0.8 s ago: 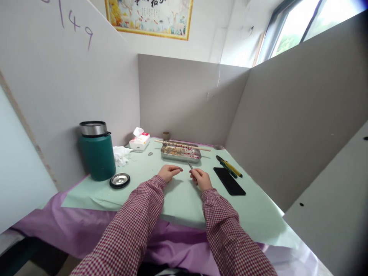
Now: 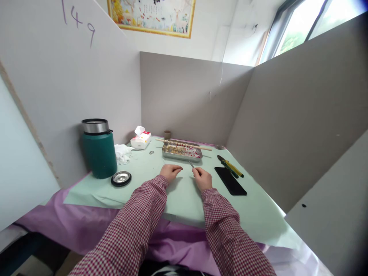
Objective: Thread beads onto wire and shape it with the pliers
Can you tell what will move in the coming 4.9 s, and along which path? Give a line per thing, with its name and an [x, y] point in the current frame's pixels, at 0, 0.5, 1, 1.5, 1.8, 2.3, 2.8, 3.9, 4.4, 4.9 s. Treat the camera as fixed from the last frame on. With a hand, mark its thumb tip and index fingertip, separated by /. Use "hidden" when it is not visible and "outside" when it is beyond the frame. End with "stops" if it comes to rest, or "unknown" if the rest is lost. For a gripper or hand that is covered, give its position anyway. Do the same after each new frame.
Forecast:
small black-handled pliers: [195, 170] [195, 170] [195, 170] [195, 171] [195, 171] [195, 173] [195, 171] [194, 179] stops
left hand: [181, 169]/[183, 169] [181, 169]/[183, 169] [180, 169]/[183, 168] [180, 170]/[182, 169] [180, 168]/[182, 167] [180, 167]/[181, 165] [180, 167]/[182, 166] [177, 144]/[180, 144] unknown
right hand: [194, 169]/[193, 171] [193, 170]/[191, 172] [193, 170]/[191, 173] [193, 170]/[191, 173] [194, 170]/[192, 173] [194, 169]/[191, 172] [194, 169]/[192, 172] [166, 178]/[151, 184] [176, 171]/[167, 170] [154, 209]/[157, 229]

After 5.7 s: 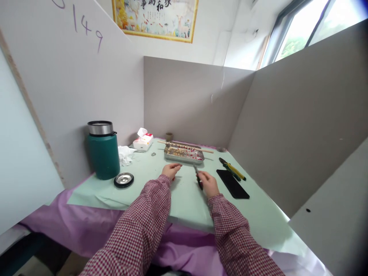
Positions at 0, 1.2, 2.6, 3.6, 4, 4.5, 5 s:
small black-handled pliers: [199, 177] [193, 174] stops
right hand: [200, 173]/[196, 173] [191, 177]/[187, 171] stops

